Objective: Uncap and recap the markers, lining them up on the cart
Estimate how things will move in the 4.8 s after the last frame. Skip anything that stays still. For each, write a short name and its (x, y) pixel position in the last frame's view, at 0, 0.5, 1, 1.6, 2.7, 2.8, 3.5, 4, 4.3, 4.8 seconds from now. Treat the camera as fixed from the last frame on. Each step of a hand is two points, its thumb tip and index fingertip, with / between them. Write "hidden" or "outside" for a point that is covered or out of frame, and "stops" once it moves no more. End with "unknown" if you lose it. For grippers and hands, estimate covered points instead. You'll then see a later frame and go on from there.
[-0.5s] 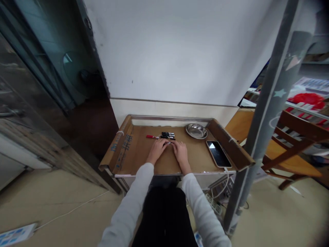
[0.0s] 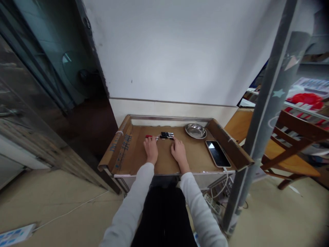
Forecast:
black marker: (167, 137) (167, 137) (167, 137) (167, 137) (170, 145) (170, 143) (158, 139) (151, 139) stops
left hand: (156, 139)/(157, 139) (155, 141)/(158, 138) (163, 142)/(165, 141) (166, 144)/(167, 144) (169, 147)/(169, 145) (168, 145)/(168, 143) (161, 141)/(161, 138) (154, 141)/(156, 138) (160, 141)/(163, 138) (161, 139)/(164, 137)
right hand: (174, 145)/(173, 137) (176, 145)/(175, 140) (175, 145)/(174, 141) (173, 144)/(172, 144) (178, 143)/(177, 143) (178, 143)/(177, 143) (175, 144)/(174, 135) (175, 143)/(174, 137) (174, 143)/(173, 140) (174, 143)/(174, 141)

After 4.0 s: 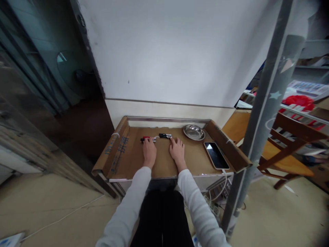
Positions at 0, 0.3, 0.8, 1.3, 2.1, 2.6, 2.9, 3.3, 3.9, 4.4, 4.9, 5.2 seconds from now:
left hand: (151, 143)/(153, 140) (158, 144)/(160, 140) (159, 141)/(161, 139) (160, 139)/(162, 137) (166, 142)/(170, 139) (165, 140)/(166, 139) (165, 141)/(166, 140) (165, 141)/(165, 141) (166, 143)/(167, 143) (168, 144)/(169, 137) (167, 144)/(167, 143) (165, 144)/(166, 141)

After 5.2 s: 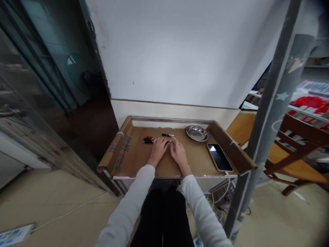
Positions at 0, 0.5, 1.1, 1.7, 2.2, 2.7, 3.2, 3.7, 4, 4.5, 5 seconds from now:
black marker: (167, 142) (151, 143) stops
black marker: (168, 135) (168, 135) (168, 135) (168, 135) (168, 135) (168, 135) (168, 135) (172, 142) (172, 143) (163, 144) (152, 145)
left hand: (168, 144)/(169, 141) (152, 146)/(153, 143) (161, 142)/(162, 139) (162, 140)/(162, 140) (163, 140)/(164, 138) (169, 139)/(168, 138) (169, 141)/(173, 138) (173, 144)/(174, 143) (171, 146)/(174, 143) (165, 146)/(167, 143) (158, 147)/(159, 143)
right hand: (173, 145)/(171, 138) (177, 143)/(176, 137) (176, 142)/(175, 139) (175, 142)/(174, 142) (175, 141)/(173, 140) (174, 141)/(171, 139) (175, 142)/(172, 140) (178, 144)/(175, 143) (180, 145)/(175, 143) (172, 149)/(169, 138) (174, 149)/(171, 146)

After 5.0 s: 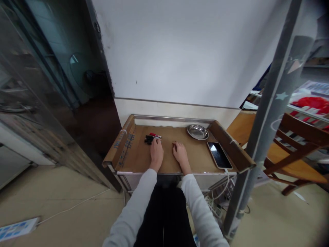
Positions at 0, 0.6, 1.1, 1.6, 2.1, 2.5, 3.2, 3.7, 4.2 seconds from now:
black marker: (154, 143) (154, 144) (155, 144) (171, 138) (165, 130) (170, 138) stops
left hand: (159, 144)/(161, 141) (167, 149)/(169, 148) (154, 147)/(153, 145) (171, 137)/(171, 131) (162, 128)/(162, 126) (166, 139)/(170, 138) (168, 143)/(168, 142) (164, 140)/(163, 138) (151, 147)/(150, 145)
right hand: (175, 147)/(172, 144) (175, 148)/(172, 145) (176, 145)/(173, 145) (171, 139)/(170, 138) (176, 140)/(174, 137) (174, 139)/(172, 137) (176, 144)/(175, 143) (176, 141)/(175, 139) (174, 147)/(170, 146)

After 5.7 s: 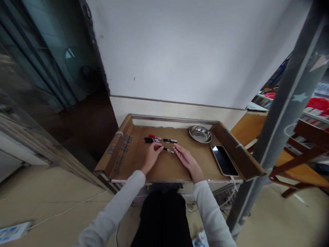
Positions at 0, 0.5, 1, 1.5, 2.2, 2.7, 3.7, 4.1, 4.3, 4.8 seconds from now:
black marker: (152, 141) (152, 141) (152, 141) (152, 141) (152, 147) (172, 152) (174, 149) (168, 144) (166, 144) (170, 147)
black marker: (167, 150) (168, 145) (171, 145) stops
left hand: (163, 147)/(162, 146) (166, 147)/(169, 144) (169, 148)/(171, 147) (164, 144)/(166, 143) (154, 147)/(152, 145) (173, 153)/(174, 150) (171, 150)/(172, 144) (164, 144)/(164, 141) (161, 143)/(160, 140) (164, 147)/(165, 145)
right hand: (177, 148)/(175, 145) (171, 150)/(167, 147) (175, 148)/(173, 148) (175, 148)/(173, 147) (175, 149)/(173, 149) (178, 148)/(179, 148) (179, 149)/(176, 147) (180, 149)/(177, 146) (178, 149)/(178, 146) (184, 147)/(184, 146)

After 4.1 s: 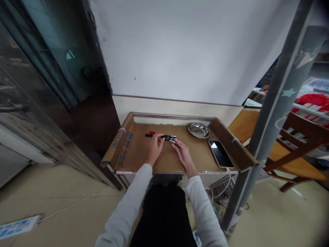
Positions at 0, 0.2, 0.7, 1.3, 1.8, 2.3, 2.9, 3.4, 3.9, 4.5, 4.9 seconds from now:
black marker: (152, 136) (152, 136) (152, 136) (152, 136) (152, 136) (152, 136) (152, 136) (152, 135) (157, 137) (171, 141) (171, 142)
black marker: (167, 138) (165, 138) (169, 142) (171, 143) (172, 143) (172, 142) (172, 142) (169, 142) stops
left hand: (164, 139)/(163, 136) (161, 138)/(160, 135) (164, 142)/(164, 140) (176, 151)/(177, 151) (172, 147)/(174, 147) (169, 146)/(168, 145) (167, 144)/(167, 142) (154, 138)/(155, 132) (157, 140)/(157, 138) (171, 144)/(172, 137) (169, 143)/(167, 138)

